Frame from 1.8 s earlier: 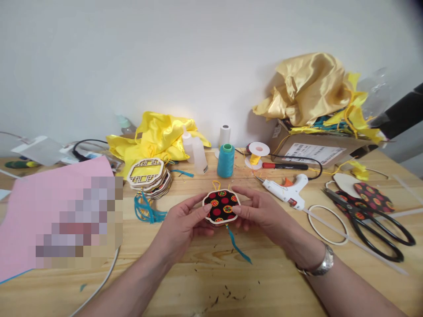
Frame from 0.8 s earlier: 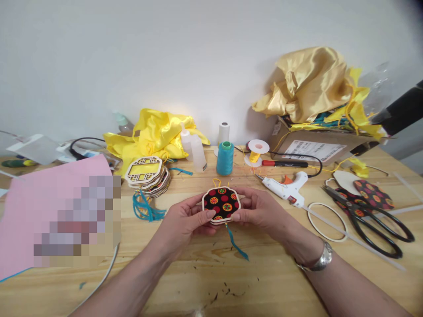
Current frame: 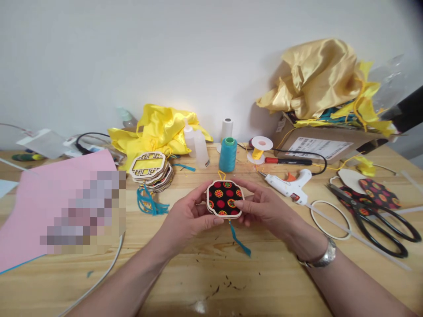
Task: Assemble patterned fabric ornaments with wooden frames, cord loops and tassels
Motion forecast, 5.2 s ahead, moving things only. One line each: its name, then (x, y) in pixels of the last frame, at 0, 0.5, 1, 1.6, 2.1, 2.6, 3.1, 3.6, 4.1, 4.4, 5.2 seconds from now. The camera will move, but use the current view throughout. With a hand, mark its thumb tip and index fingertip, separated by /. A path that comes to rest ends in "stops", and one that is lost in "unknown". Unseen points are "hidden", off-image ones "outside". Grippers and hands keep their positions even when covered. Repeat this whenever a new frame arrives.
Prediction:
black patterned ornament with wooden frame and tassel: (225, 199) (225, 198) (225, 197) (224, 199) (222, 197) (229, 203) (228, 205) (232, 208) (231, 210) (228, 211) (230, 224)
left hand: (224, 220)/(216, 181) (222, 215)/(214, 179) (224, 218)/(217, 182) (217, 205)/(215, 184) (218, 206)/(210, 180) (219, 214)/(214, 182) (220, 215)/(222, 192) (227, 220)/(224, 191) (223, 209)/(226, 194) (218, 207)/(223, 200) (223, 214)/(228, 211)
right hand: (233, 203)/(230, 180) (235, 221)/(226, 178) (235, 220)/(225, 180) (233, 221)/(226, 180) (233, 219)/(232, 173) (241, 190)/(234, 189) (242, 193)/(238, 196) (242, 189)/(236, 193) (240, 190)/(235, 194) (237, 195)/(235, 199) (234, 197)/(233, 209)

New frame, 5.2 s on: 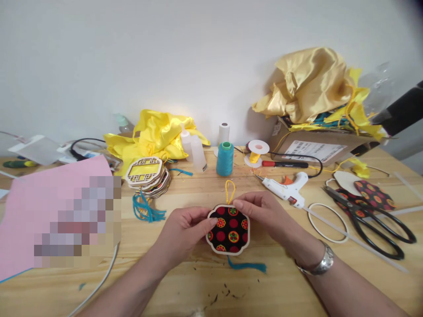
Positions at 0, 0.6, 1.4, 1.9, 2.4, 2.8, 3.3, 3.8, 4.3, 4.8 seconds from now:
black patterned ornament with wooden frame and tassel: (228, 230) (233, 235) (235, 234) (235, 234) (223, 218) (218, 215) (222, 221) (216, 202) (224, 212) (223, 212)
left hand: (221, 219)/(226, 217) (223, 226)/(229, 226) (230, 253)/(236, 218) (229, 252)/(236, 217) (216, 233)/(220, 198) (207, 221)/(215, 194) (211, 228)/(223, 201) (213, 214)/(211, 185) (221, 226)/(221, 196) (222, 227)/(219, 205)
right hand: (232, 203)/(231, 215) (227, 212)/(237, 219) (229, 208)/(239, 218) (229, 208)/(237, 218) (249, 182)/(242, 201) (237, 211)/(227, 196) (240, 209)/(234, 215) (245, 195)/(233, 180) (233, 202)/(238, 210) (232, 198)/(237, 208)

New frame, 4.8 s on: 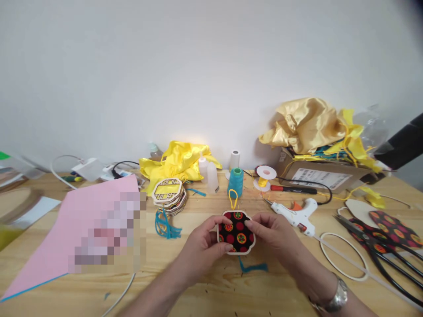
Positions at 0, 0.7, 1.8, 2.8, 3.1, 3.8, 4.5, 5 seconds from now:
black patterned ornament with wooden frame and tassel: (236, 232) (239, 224) (227, 225) (167, 185) stops
left hand: (235, 247)/(232, 226) (231, 231)/(230, 227) (219, 232)/(216, 232) (158, 193)/(156, 195) (159, 192)/(155, 193) (180, 192)/(148, 180) (183, 189)/(158, 181) (224, 225)/(216, 201)
right hand: (244, 220)/(248, 231) (250, 215)/(255, 227) (247, 218)/(242, 228) (244, 220)/(244, 232) (244, 220)/(244, 230) (243, 220)/(243, 232) (242, 221)/(242, 233) (241, 253)/(230, 239)

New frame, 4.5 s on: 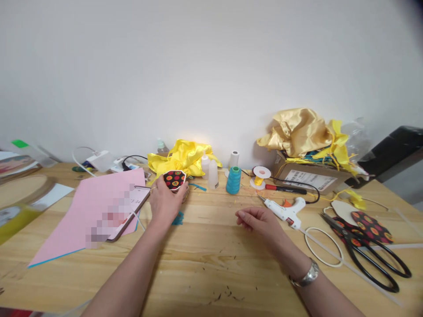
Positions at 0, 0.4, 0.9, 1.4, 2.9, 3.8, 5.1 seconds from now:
plain scalloped wooden plate: (346, 212) (346, 212) (346, 212) (347, 210) (228, 210) (230, 217) (229, 222)
left hand: (187, 182)/(164, 174) (221, 213)/(216, 193) (226, 224)/(229, 212) (226, 227)/(230, 213) (222, 214)/(224, 207) (222, 210)/(229, 211) (234, 225)/(233, 230)
right hand: (238, 211)/(237, 222) (235, 236)/(226, 225) (348, 216)/(357, 223) (337, 213)/(352, 221) (243, 217)/(242, 223) (241, 217)/(242, 229) (248, 226)/(242, 231)

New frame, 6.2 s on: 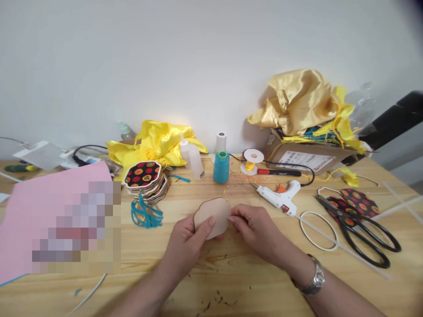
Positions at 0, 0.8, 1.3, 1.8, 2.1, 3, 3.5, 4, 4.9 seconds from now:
plain scalloped wooden plate: (212, 218) (212, 218) (209, 213) (211, 215) (212, 215) (220, 225) (218, 227) (209, 215) (225, 250)
black patterned fabric pieces: (354, 206) (354, 206) (354, 206) (354, 206) (354, 206) (354, 206) (354, 206) (354, 206) (348, 213)
left hand: (217, 219)/(221, 211) (218, 220)/(221, 211) (210, 212)/(212, 195) (215, 216)/(218, 203) (214, 216)/(219, 205) (198, 209)/(203, 195) (215, 219)/(219, 213) (201, 207)/(201, 195) (216, 231)/(220, 221)
right hand: (232, 218)/(231, 227) (234, 215)/(232, 225) (224, 224)/(229, 239) (227, 225)/(231, 236) (229, 223)/(231, 234) (228, 213)/(232, 223) (234, 213)/(236, 225) (237, 209)/(241, 223) (345, 201)/(344, 206)

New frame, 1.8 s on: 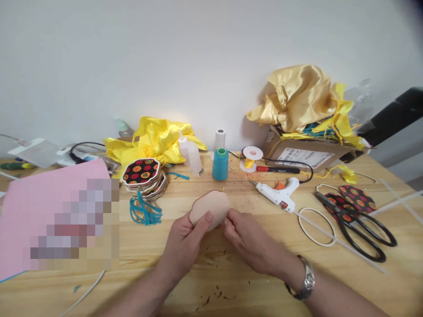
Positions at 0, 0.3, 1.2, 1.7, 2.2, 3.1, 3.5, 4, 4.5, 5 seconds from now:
plain scalloped wooden plate: (210, 210) (211, 211) (218, 220) (217, 223) (208, 211) (224, 245) (222, 249) stops
black patterned fabric pieces: (351, 202) (351, 202) (351, 202) (351, 202) (351, 202) (343, 208) (373, 182) (213, 224) (197, 204) (187, 191)
left hand: (214, 212)/(217, 199) (213, 213)/(218, 202) (197, 205)/(201, 192) (214, 216)/(218, 210) (200, 204)/(200, 192) (215, 227)/(219, 217) (213, 225)/(216, 221) (208, 210)/(206, 200) unknown
right hand: (226, 221)/(230, 232) (228, 219)/(230, 230) (227, 210)/(231, 219) (233, 209)/(235, 221) (236, 206)/(240, 219) (343, 197)/(341, 202) (390, 169)/(381, 169) (257, 193)/(250, 189) (347, 192)/(340, 193) unknown

